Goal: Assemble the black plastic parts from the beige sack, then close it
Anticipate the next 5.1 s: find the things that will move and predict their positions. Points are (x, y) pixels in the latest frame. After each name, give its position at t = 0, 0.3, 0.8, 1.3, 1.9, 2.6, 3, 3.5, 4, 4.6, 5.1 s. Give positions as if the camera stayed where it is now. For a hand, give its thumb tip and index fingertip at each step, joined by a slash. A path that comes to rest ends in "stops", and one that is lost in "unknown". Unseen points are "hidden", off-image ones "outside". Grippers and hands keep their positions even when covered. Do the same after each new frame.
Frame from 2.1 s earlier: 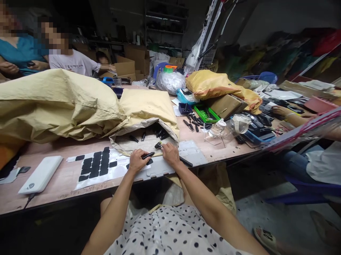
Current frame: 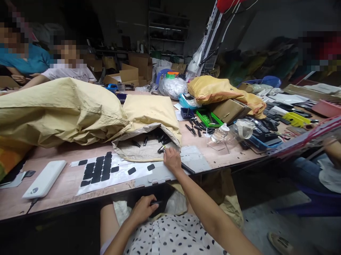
small hammer with black handle: (176, 161) (176, 160) (176, 161) (175, 161) (175, 160) (169, 162) (171, 162) (173, 169) (169, 179) (175, 167) (174, 160)
black plastic part: (136, 144) (136, 144) (136, 144) (141, 150) (148, 158) (149, 157) (150, 156) (150, 168) stops
black plastic part: (145, 141) (145, 141) (145, 141) (145, 148) (145, 157) stops
left hand: (155, 206)/(157, 206) (152, 203)/(153, 200) (154, 162)/(154, 167) (148, 138)/(145, 139) (149, 158)/(149, 153) (146, 154)/(146, 153) (149, 157)/(149, 154) (149, 170)/(149, 168) stops
right hand: (165, 153)/(164, 152) (165, 153)/(164, 152) (164, 153)/(164, 152) (164, 153)/(164, 153) (164, 153)/(164, 152) (159, 154)/(156, 152) (159, 158)/(158, 157) (164, 163)/(160, 162) (158, 173)/(150, 167) (165, 161)/(159, 154) (165, 156)/(160, 152)

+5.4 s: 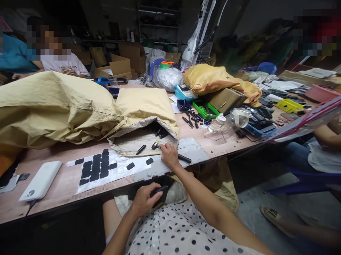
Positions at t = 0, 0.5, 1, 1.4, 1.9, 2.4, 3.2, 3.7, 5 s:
small hammer with black handle: (172, 153) (171, 153) (171, 152) (169, 161) (170, 164) (173, 150) stops
black plastic part: (141, 149) (141, 149) (145, 155) (146, 159) (146, 159) (148, 161) (157, 184) hidden hidden
left hand: (160, 191)/(161, 189) (157, 177)/(158, 177) (145, 156)/(145, 155) (148, 160)/(147, 159) (148, 160)/(148, 160) (149, 162)/(147, 160) (158, 187)/(157, 186) (159, 204)/(160, 202) (144, 156)/(144, 155)
right hand: (163, 150)/(158, 145) (162, 149)/(158, 145) (162, 149)/(158, 145) (158, 154)/(153, 149) (158, 159)/(152, 154) (163, 145)/(159, 142) stops

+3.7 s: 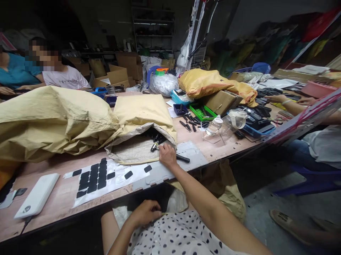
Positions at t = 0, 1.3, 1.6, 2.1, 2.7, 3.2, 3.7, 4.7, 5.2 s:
small hammer with black handle: (171, 154) (171, 155) (166, 165) (165, 165) (172, 155) (172, 153) (171, 154) (171, 155) (169, 160)
black plastic part: hidden (143, 162) (143, 162) (144, 161) (145, 162) (154, 186) hidden hidden hidden
left hand: (160, 214)/(162, 212) (143, 163)/(144, 161) (143, 163)/(144, 161) (144, 162)/(145, 160) (145, 164)/(145, 161) (157, 187)/(159, 187) (159, 208)/(160, 211) (143, 156)/(142, 157) (143, 164)/(143, 162)
right hand: (161, 151)/(158, 148) (161, 151)/(157, 148) (155, 158)/(149, 153) (155, 159)/(148, 154) (163, 150)/(158, 147) (161, 151)/(158, 147) (161, 150)/(158, 147) (161, 151)/(157, 148) (158, 154)/(153, 151)

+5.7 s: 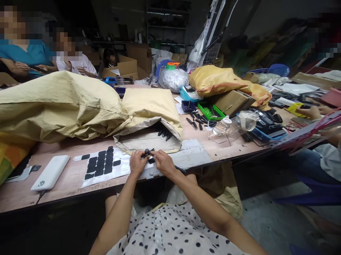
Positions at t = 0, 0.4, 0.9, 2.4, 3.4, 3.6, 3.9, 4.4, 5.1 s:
small hammer with black handle: (166, 163) (168, 160) (174, 151) (173, 150) (173, 151) (172, 154) (167, 158) (168, 160) (174, 152)
left hand: (147, 155)/(147, 156) (147, 155)/(147, 155) (147, 155)/(147, 155) (159, 139)/(158, 141) (148, 154)/(148, 152) stops
right hand: (155, 156)/(149, 152) (158, 153)/(152, 148) (164, 146)/(160, 143) (162, 147)/(161, 145) (163, 146)/(161, 144) (163, 147)/(159, 143) (156, 153)/(151, 147) (158, 152)/(153, 148) (164, 146)/(161, 143)

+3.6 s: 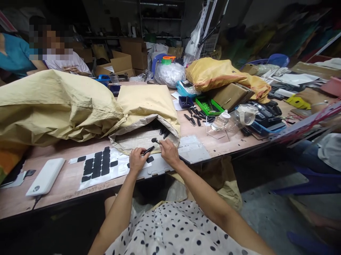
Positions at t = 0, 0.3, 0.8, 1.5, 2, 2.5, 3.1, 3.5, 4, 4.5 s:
small hammer with black handle: (170, 152) (165, 156) (167, 158) (172, 149) (172, 148) (171, 149) (172, 149) (171, 149) (169, 155) (168, 157)
black plastic part: (148, 150) (147, 151) (146, 152) (148, 151) (157, 192) hidden hidden hidden hidden hidden
left hand: (146, 153)/(146, 152) (147, 153)/(147, 152) (146, 153)/(147, 152) (147, 152)/(146, 153) (158, 191)/(155, 192) (164, 187)/(161, 190) (160, 133)/(159, 131) (144, 151)/(143, 151) (146, 153)/(146, 153) (146, 153)/(147, 153)
right hand: (161, 146)/(157, 142) (154, 152)/(148, 146) (156, 151)/(151, 147) (162, 145)/(159, 141) (161, 144)/(158, 141) (161, 145)/(159, 143) (160, 147)/(158, 145) (160, 147)/(158, 144) (157, 149)/(153, 146) (155, 150)/(150, 147)

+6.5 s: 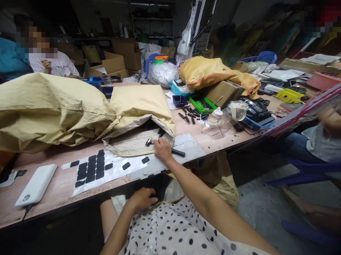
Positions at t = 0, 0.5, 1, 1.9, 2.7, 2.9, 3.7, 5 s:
small hammer with black handle: (166, 149) (166, 150) (165, 149) (163, 158) (166, 151) stops
black plastic part: hidden hidden (141, 143) (140, 154) (141, 153) (141, 154) (152, 191) hidden
left hand: (156, 200)/(156, 197) (163, 136)/(160, 134) (142, 144)/(142, 144) (141, 155)/(141, 152) (141, 155)/(142, 153) (141, 156)/(142, 153) (150, 192)/(152, 196) (140, 144)/(139, 144)
right hand: (155, 145)/(153, 143) (154, 148)/(154, 143) (154, 147)/(153, 146) (150, 151)/(145, 148) (155, 145)/(149, 142) (157, 145)/(154, 143) stops

